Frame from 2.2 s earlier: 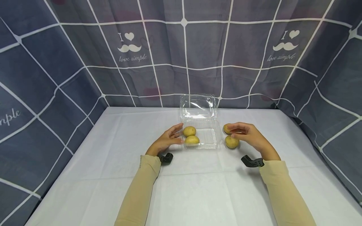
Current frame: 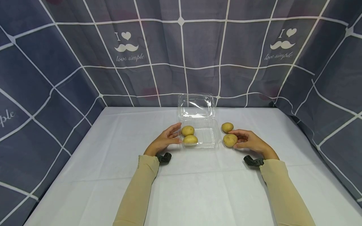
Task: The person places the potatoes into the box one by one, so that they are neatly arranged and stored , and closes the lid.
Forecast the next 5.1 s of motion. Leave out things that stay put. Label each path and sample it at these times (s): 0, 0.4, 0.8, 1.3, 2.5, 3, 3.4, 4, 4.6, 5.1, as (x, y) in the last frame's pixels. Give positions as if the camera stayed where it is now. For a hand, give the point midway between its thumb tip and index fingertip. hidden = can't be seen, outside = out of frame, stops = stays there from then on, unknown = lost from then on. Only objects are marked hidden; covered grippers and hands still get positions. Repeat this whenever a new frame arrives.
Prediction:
round yellow potato: (230, 141) (230, 140) (231, 138) (230, 135) (218, 132) (214, 133) (211, 133) (208, 135) (206, 137) (206, 138)
right hand: (232, 141) (232, 141) (233, 139) (232, 136) (220, 134) (215, 134) (212, 134) (209, 136) (207, 137) (207, 139)

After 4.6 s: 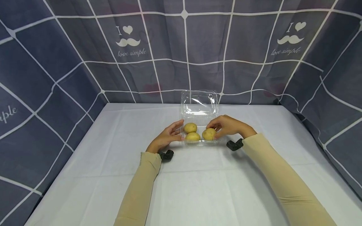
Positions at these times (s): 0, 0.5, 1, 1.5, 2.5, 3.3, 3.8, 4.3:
right hand: (210, 135) (209, 136) (210, 137) (210, 137) (211, 126) (225, 116) (231, 116) (232, 119)

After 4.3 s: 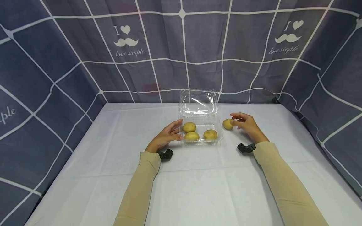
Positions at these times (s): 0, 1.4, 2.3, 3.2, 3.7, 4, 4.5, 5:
small yellow potato: (228, 124) (228, 124) (228, 122) (223, 120) (219, 120) (218, 120) (214, 120) (211, 120)
right hand: (231, 118) (229, 124) (229, 122) (225, 119) (220, 121) (218, 120) (215, 120) (212, 120)

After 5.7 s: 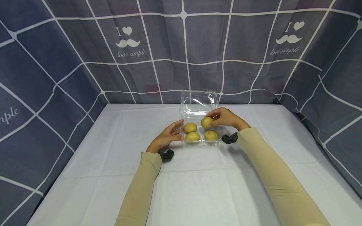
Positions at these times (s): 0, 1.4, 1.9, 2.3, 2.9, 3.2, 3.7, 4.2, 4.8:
right hand: (207, 122) (204, 126) (204, 125) (206, 122) (212, 115) (216, 111) (219, 110) (217, 112) (216, 113)

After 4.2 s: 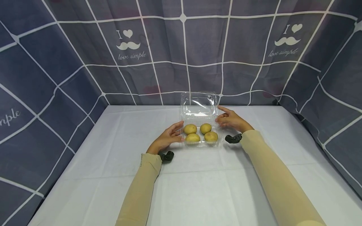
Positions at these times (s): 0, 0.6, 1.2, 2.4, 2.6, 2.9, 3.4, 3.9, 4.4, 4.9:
right hand: (217, 113) (216, 114) (217, 115) (219, 119) (219, 119) (220, 121) (221, 119) (224, 115) (222, 115) (221, 120)

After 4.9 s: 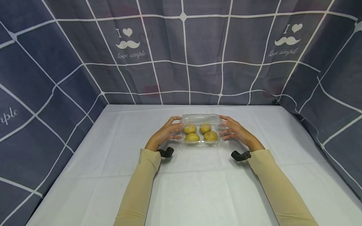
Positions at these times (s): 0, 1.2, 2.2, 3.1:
left hand: (181, 122) (181, 129) stops
right hand: (221, 119) (222, 126) (221, 130) (220, 130)

